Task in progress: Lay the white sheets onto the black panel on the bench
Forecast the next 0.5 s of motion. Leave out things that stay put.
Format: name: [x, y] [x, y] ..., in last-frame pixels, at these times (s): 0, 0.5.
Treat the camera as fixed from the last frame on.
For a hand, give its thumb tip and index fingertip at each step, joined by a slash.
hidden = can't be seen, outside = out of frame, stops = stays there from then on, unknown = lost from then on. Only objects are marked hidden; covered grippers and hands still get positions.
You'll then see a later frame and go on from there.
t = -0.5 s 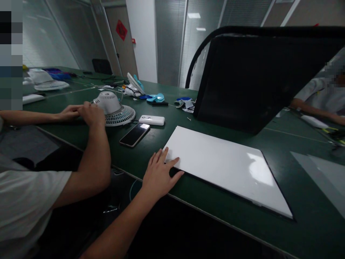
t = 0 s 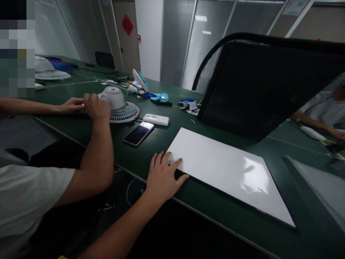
left hand: [186, 174]/[181, 160] [183, 173]/[174, 148]

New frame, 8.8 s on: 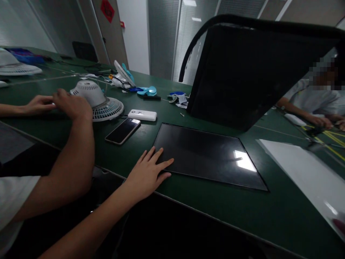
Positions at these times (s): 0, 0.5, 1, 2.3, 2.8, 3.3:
translucent frosted white sheet: hidden hidden hidden [288, 159] [245, 156] [215, 155]
translucent greyish film sheet: [310, 176] hidden hidden [209, 153] stops
left hand: [169, 173]/[173, 158] [159, 159]/[164, 150] [162, 166]/[169, 159] [162, 163]/[159, 148] stops

